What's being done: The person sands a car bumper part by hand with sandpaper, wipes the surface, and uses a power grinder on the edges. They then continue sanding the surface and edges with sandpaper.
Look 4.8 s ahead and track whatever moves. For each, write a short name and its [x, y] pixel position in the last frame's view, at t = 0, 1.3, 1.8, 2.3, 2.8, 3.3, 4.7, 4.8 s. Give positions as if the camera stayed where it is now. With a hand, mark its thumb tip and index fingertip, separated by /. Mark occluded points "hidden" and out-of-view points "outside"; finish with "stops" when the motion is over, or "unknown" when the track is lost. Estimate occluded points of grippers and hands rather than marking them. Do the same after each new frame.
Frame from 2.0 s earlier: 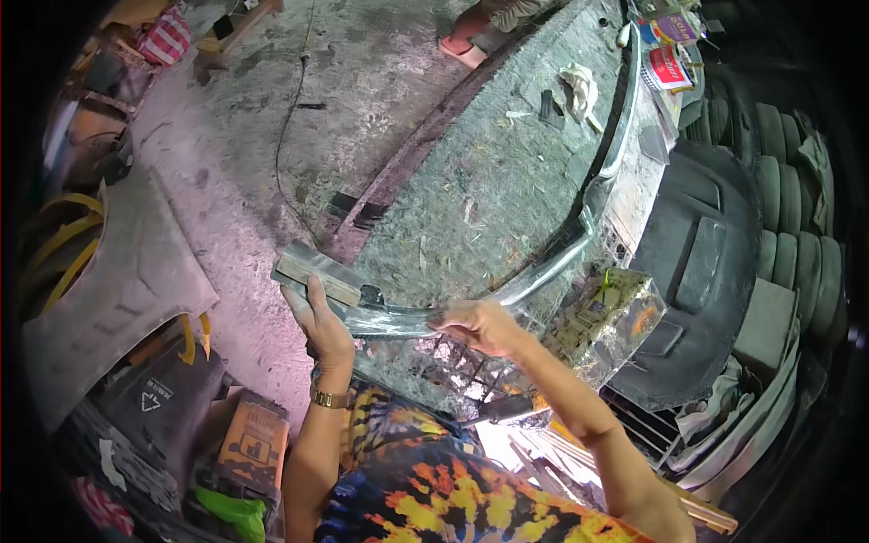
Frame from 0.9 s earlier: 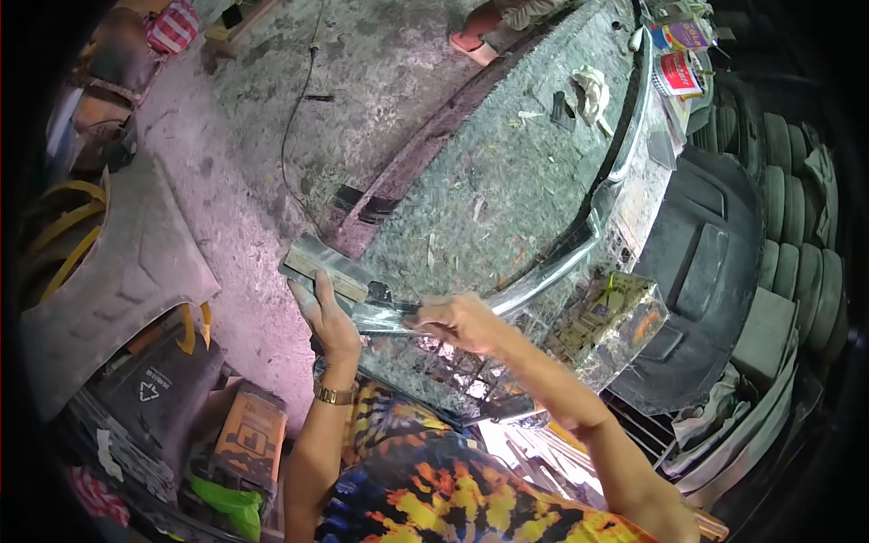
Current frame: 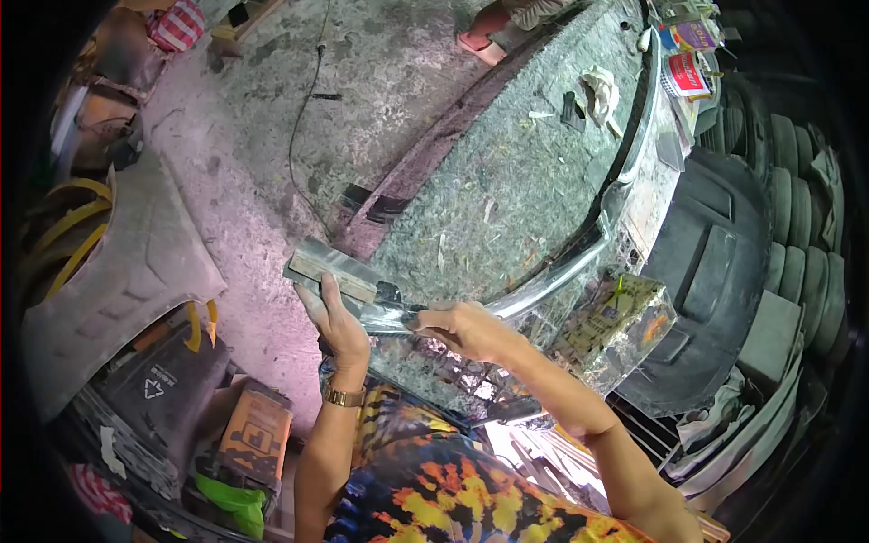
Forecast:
small folded sandpaper piece: [413, 323] [389, 323] [406, 322] [395, 321] [389, 322] [390, 320] [388, 313] [378, 317]
right hand: [427, 333]/[423, 326] [404, 332]/[405, 324] [421, 331]/[419, 326] [411, 332]/[408, 326] [404, 331]/[401, 325] [407, 329]/[405, 323] [393, 325]/[392, 319] [392, 330]/[392, 324]

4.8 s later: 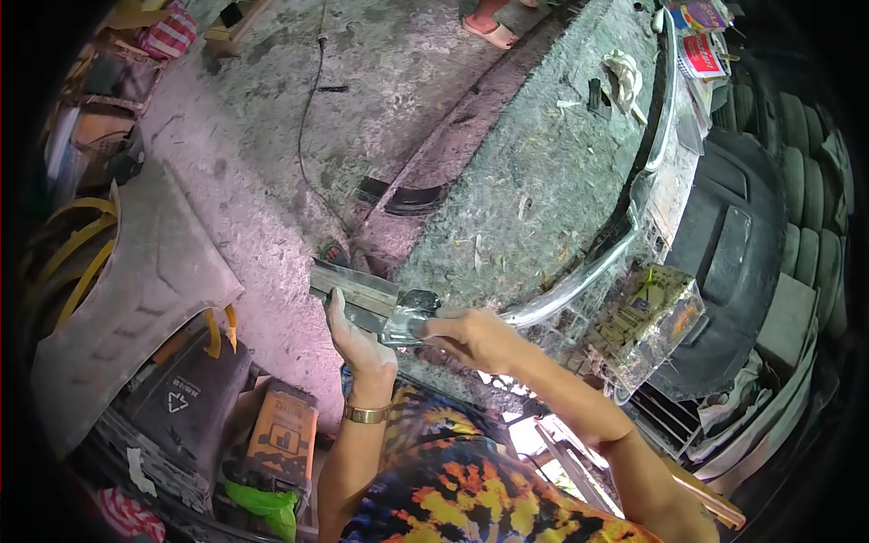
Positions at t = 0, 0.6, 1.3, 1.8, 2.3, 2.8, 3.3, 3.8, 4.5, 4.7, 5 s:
rectangular sanding block: [354, 289] [349, 293] [351, 292] [350, 293] [351, 293] [352, 292] [350, 292] [351, 293] [352, 293] [332, 293] [296, 311]
small folded sandpaper piece: [418, 329] [398, 328] [398, 331] [400, 328] [399, 328] [401, 327] [398, 325] [401, 324] [389, 328] [431, 314] [440, 364]
left hand: [328, 289]/[340, 272] [326, 293]/[337, 274] [326, 290]/[339, 271] [325, 293]/[338, 274] [327, 291]/[338, 273] [327, 291]/[338, 273] [327, 290]/[341, 271] [328, 290]/[341, 271] [332, 292]/[343, 272] [314, 294]/[320, 277] [273, 305]/[280, 290]
right hand: [434, 341]/[434, 335] [409, 342]/[410, 334] [411, 343]/[412, 337] [410, 343]/[411, 338] [411, 340]/[414, 335] [408, 342]/[410, 338] [416, 337]/[410, 329] [413, 337]/[415, 330] [403, 338]/[403, 331] [427, 328]/[415, 294] [442, 380]/[433, 330]

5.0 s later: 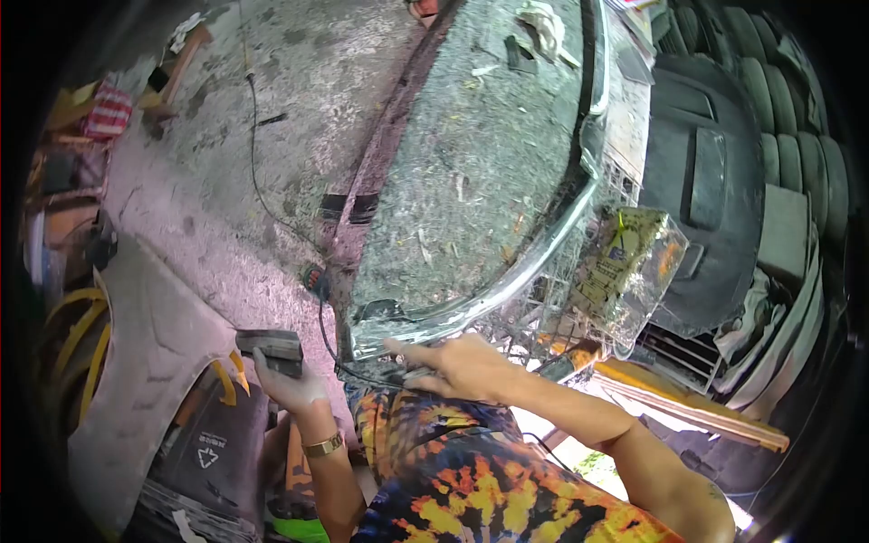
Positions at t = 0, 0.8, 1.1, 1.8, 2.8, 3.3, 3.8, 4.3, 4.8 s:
rectangular sanding block: [269, 348] [407, 260] [467, 214] [501, 243] stops
small folded sandpaper piece: [407, 367] [523, 352] [534, 363] [482, 410] [381, 405] [400, 359] [414, 342] [429, 338] [432, 334]
left hand: [251, 347]/[254, 331] [377, 246]/[357, 220] [454, 206]/[449, 177] [369, 330]/[406, 277] [363, 332]/[401, 341] [486, 305]/[519, 312] [526, 317]/[528, 307] [518, 306]/[523, 305] [520, 306]/[525, 305]
right hand: [413, 382]/[394, 335] [524, 356]/[522, 346] [531, 368]/[529, 355] [477, 418]/[471, 413] [368, 400]/[401, 396] [372, 359]/[416, 365] [392, 335]/[431, 352] [404, 339]/[442, 351] [404, 331]/[445, 344]

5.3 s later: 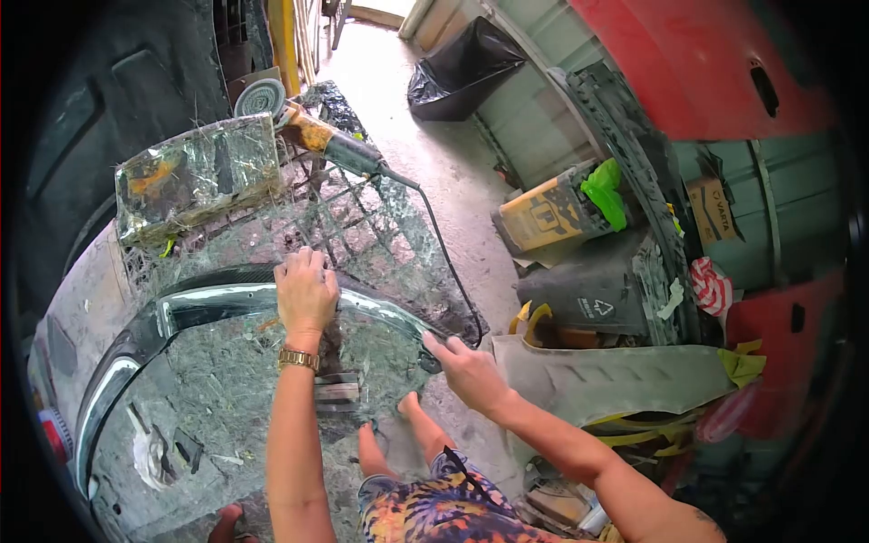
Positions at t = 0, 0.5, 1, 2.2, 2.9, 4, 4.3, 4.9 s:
small folded sandpaper piece: [433, 339] [425, 334] [422, 333] [416, 330] [413, 327] [431, 341] [420, 331] [432, 341]
right hand: [448, 360]/[426, 329] [442, 356]/[422, 325] [445, 355]/[424, 327] [433, 351]/[413, 317] [431, 346]/[409, 315] [445, 357]/[421, 326] [439, 349]/[415, 321] [443, 356]/[420, 324]

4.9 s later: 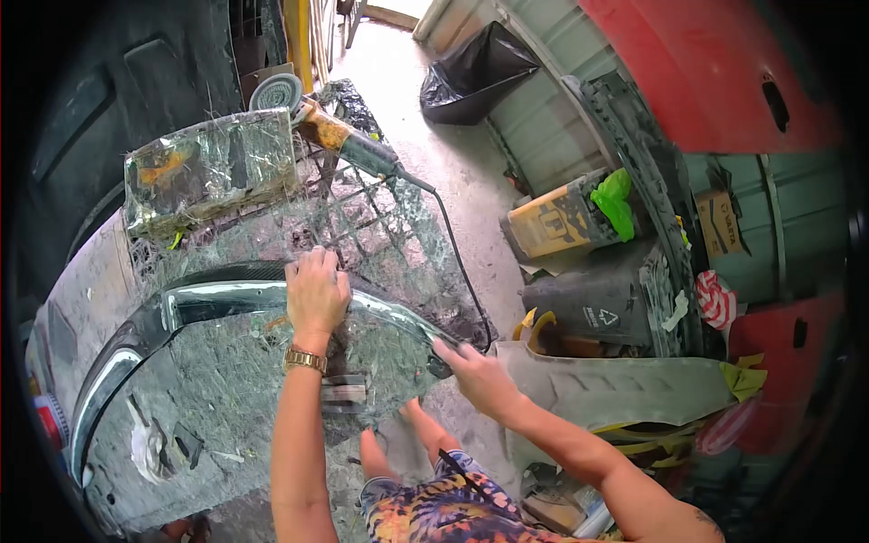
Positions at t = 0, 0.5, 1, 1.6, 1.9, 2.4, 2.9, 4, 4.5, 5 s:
small folded sandpaper piece: [443, 346] [425, 332] [419, 330] [428, 337] [419, 334] [411, 335] [398, 322] [420, 331] [480, 314] [555, 340]
left hand: [339, 268]/[333, 262] [338, 269]/[332, 262] [340, 269]/[333, 262] [339, 268]/[333, 261] [339, 267]/[332, 262] [338, 267]/[332, 261] [337, 265]/[329, 259] [339, 269]/[333, 262] [342, 262]/[330, 232] [465, 364]/[432, 324]
right hand: [452, 361]/[431, 329] [446, 357]/[424, 321] [442, 353]/[415, 321] [447, 357]/[423, 326] [436, 350]/[411, 321] [434, 356]/[407, 325] [416, 343]/[390, 312] [437, 349]/[413, 319] [488, 331]/[469, 300] [551, 350]/[545, 322]

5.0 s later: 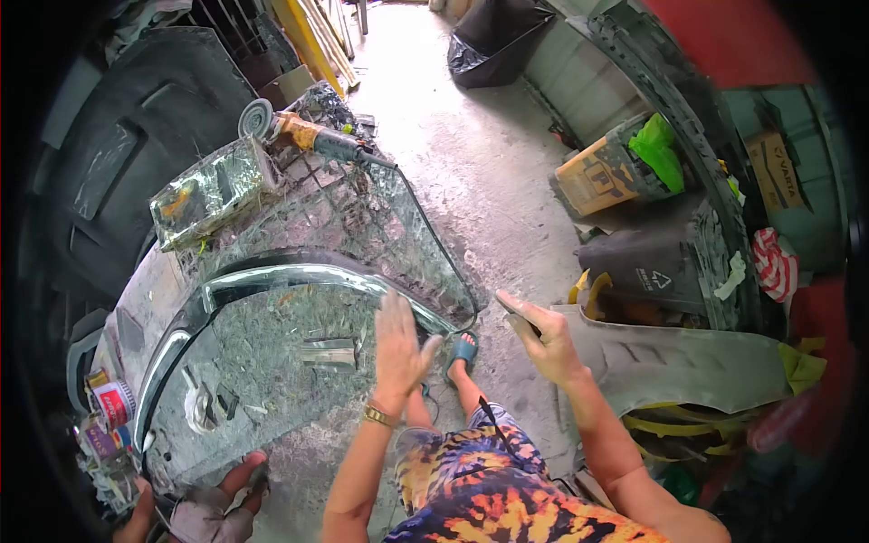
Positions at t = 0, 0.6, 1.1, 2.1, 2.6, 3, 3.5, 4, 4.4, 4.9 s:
small folded sandpaper piece: [516, 311] [490, 323] [416, 317] [396, 297] [405, 306] [408, 309] [400, 302] [395, 300] [391, 296] [382, 295]
left hand: [438, 332]/[401, 293] [452, 341]/[419, 313] [292, 247]/[289, 250] [297, 248]/[291, 243] stops
right hand: [513, 322]/[501, 291] [500, 338]/[489, 310] [434, 345]/[411, 305] [420, 320]/[394, 289] [426, 330]/[401, 300] [426, 332]/[402, 295] [419, 326]/[398, 294] [410, 319]/[387, 288] [409, 317]/[384, 286] [401, 311]/[376, 287]

